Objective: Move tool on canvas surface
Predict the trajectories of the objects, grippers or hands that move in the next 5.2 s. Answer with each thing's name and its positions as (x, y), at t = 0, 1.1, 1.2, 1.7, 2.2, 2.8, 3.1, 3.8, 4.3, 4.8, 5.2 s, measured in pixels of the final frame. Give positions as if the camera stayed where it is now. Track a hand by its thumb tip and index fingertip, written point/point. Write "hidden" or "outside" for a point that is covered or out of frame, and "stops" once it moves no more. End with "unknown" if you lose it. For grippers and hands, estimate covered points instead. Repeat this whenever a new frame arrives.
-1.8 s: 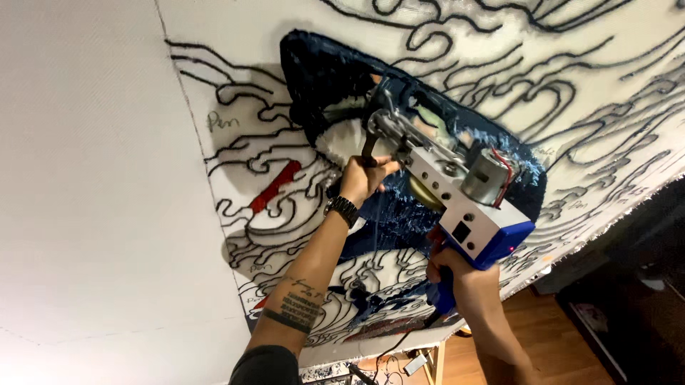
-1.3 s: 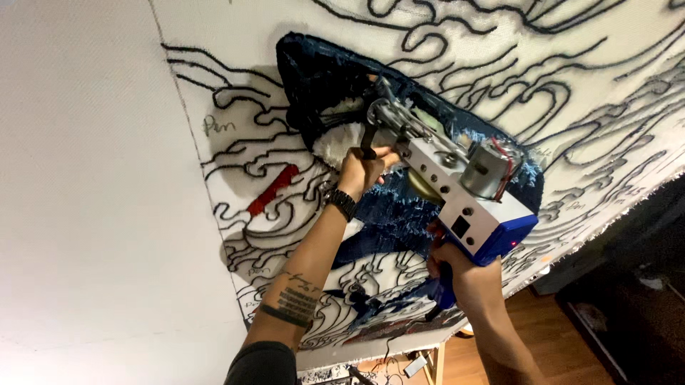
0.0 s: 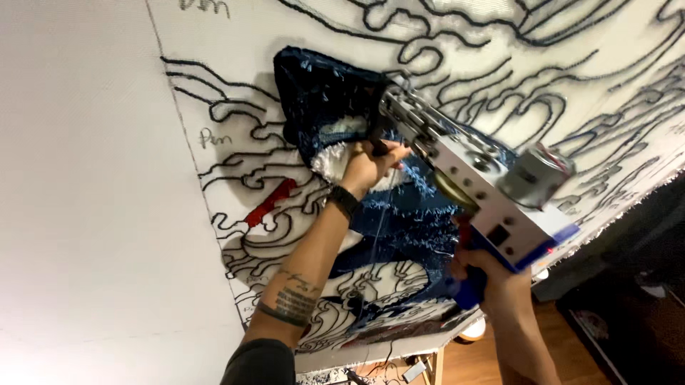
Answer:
silver and blue tufting gun: (478, 187) (503, 195) (502, 192) (501, 191) (478, 178) (451, 186) (443, 181) (457, 181) (463, 181) (501, 207) (512, 209)
left hand: (407, 150)/(403, 147) (414, 175)/(413, 177) (412, 175)/(411, 177) (413, 175)/(410, 179) (410, 157)/(400, 156) (392, 158)/(380, 149) (392, 158)/(380, 151) (398, 157)/(381, 148) (402, 147)/(391, 141) (416, 170)/(410, 175) (418, 180)/(409, 190)
right hand: (458, 243)/(463, 238) (507, 274)/(486, 238) (506, 271)/(484, 236) (506, 269)/(483, 234) (463, 239)/(461, 223) (426, 247)/(425, 244) (437, 260)/(439, 259) (428, 243)/(422, 230) (433, 237)/(429, 226) (485, 283)/(475, 248) (508, 292)/(486, 255)

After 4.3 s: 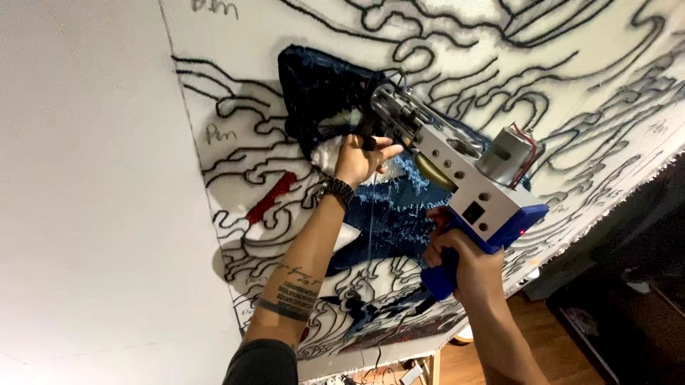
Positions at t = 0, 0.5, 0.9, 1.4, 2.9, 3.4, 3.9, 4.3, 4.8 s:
silver and blue tufting gun: (460, 178) (498, 202) (508, 203) (494, 185) (458, 177) (452, 181) (459, 171) (467, 173) (529, 217)
left hand: (400, 147)/(389, 140) (414, 168)/(408, 173) (417, 177)/(408, 187) (406, 172)/(400, 180) (395, 151)/(383, 151) (387, 149)/(374, 161) (397, 145)/(380, 142) (397, 140)/(398, 141) (432, 176)/(436, 173)
right hand: (433, 230)/(429, 220) (484, 274)/(474, 241) (506, 282)/(485, 248) (494, 265)/(474, 232) (432, 240)/(433, 219) (421, 240)/(423, 222) (435, 233)/(430, 220) (444, 231)/(431, 210) (522, 286)/(501, 252)

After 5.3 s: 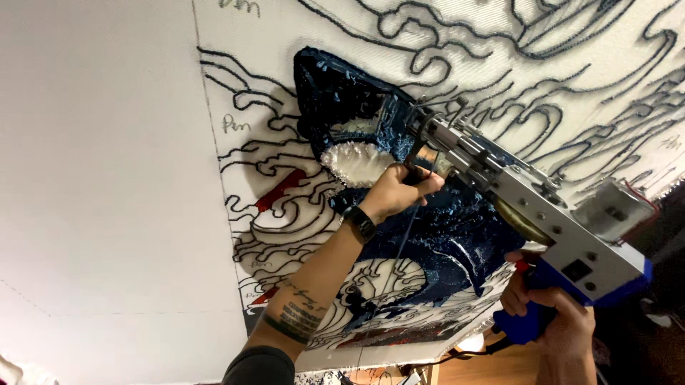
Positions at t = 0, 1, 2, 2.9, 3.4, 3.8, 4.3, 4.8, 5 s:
silver and blue tufting gun: (537, 220) (488, 182) (482, 162) (452, 169) (472, 185) (523, 225) (513, 210) (506, 193) (499, 189)
left hand: (440, 182)/(439, 186) (409, 154)/(403, 169) (409, 148)/(400, 145) (404, 138)/(401, 136) (403, 139)/(403, 148) (427, 173)/(421, 180) (425, 166)/(410, 188) (422, 157)/(412, 185) (422, 154)/(413, 182)
right hand: (534, 291)/(508, 255) (479, 248)/(467, 219) (465, 217)/(456, 204) (475, 240)/(481, 213) (474, 241)/(481, 224) (507, 274)/(507, 254) (503, 263)/(500, 242) (507, 245)/(516, 246) (502, 241)/(523, 224)

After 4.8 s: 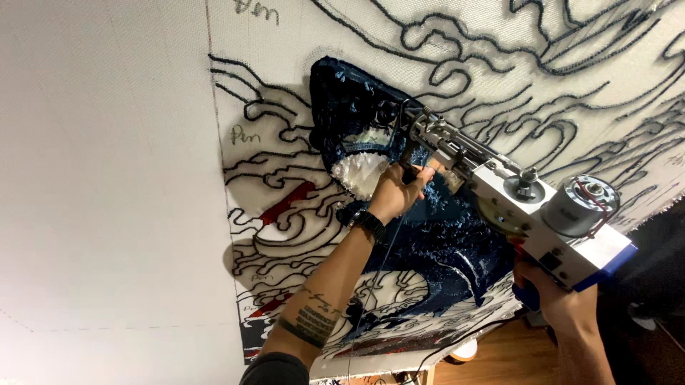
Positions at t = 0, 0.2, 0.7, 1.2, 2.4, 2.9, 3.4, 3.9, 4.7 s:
silver and blue tufting gun: (519, 211) (511, 206) (482, 192) (486, 188) (468, 174) (548, 240) (575, 272) (560, 266) (524, 275)
left hand: (430, 170)/(419, 199) (430, 167)/(420, 196) (405, 149)/(410, 160) (424, 166)/(419, 160) (385, 146)/(403, 142) (448, 191)/(442, 189) (422, 150)/(403, 122) (408, 194)/(416, 175) (396, 210)/(391, 207)
right hand: (520, 264)/(529, 266) (514, 260)/(536, 243) (512, 256)/(524, 245) (540, 243)/(528, 193) (505, 240)/(501, 210) (537, 294)/(537, 278) (563, 334)/(550, 299) (553, 334)/(537, 299) (523, 336)/(512, 312)

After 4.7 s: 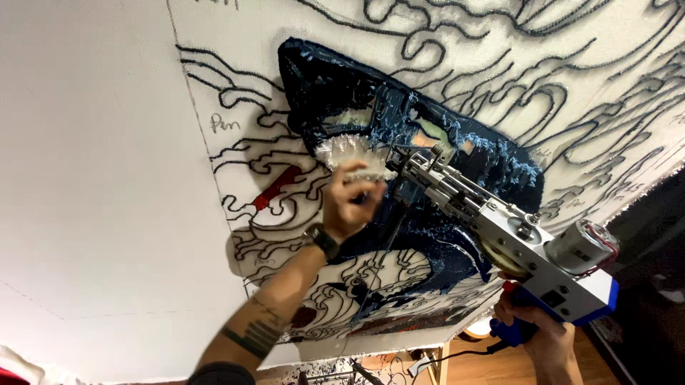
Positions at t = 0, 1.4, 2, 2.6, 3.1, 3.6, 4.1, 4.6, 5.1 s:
silver and blue tufting gun: (518, 248) (482, 251) (459, 249) (453, 244) (442, 239) (438, 218) (417, 206) (413, 198) (382, 210)
left hand: (383, 190)/(378, 187) (388, 228)/(381, 213) (370, 214)/(368, 211) (363, 218)/(360, 229) (373, 220)/(356, 205) (376, 211)/(357, 197) (370, 199)/(350, 188) (350, 187)/(334, 193) (333, 182)/(323, 186)
right hand: (517, 308)/(506, 285) (480, 309)/(461, 275) (459, 311)/(447, 272) (455, 301)/(442, 269) (441, 301)/(433, 269) (437, 283)/(431, 251) (422, 276)/(425, 275) (403, 253)/(405, 233) (399, 265)/(405, 229)

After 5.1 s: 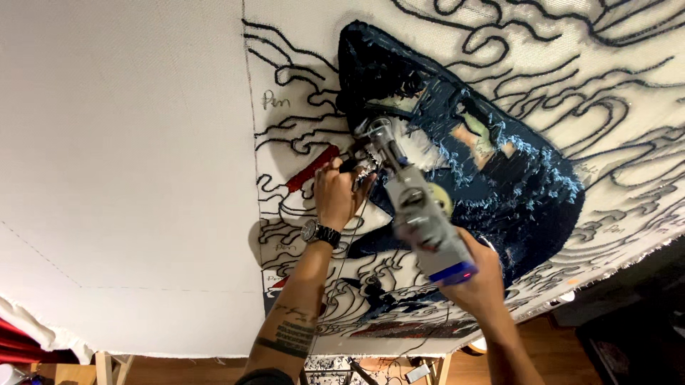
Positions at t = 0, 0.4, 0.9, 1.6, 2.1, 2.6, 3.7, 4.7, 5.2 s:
silver and blue tufting gun: (418, 211) (424, 204) (426, 205) (398, 194) (398, 193) (398, 194) (447, 235) (413, 209) (412, 199)
left hand: (371, 177)/(359, 180) (361, 176)/(353, 183) (370, 172)/(354, 168) (361, 168)/(345, 166) (347, 159)/(340, 166) (331, 159)/(337, 160) (413, 213)/(415, 217) (376, 186)/(379, 172) (381, 168)/(368, 166)
right hand: (431, 268)/(441, 233) (435, 260)/(437, 248) (420, 264)/(434, 239) (404, 264)/(415, 265) (409, 265)/(410, 252) (401, 270)/(406, 250) (451, 314)/(462, 290) (429, 276)/(430, 232) (406, 265)/(414, 249)

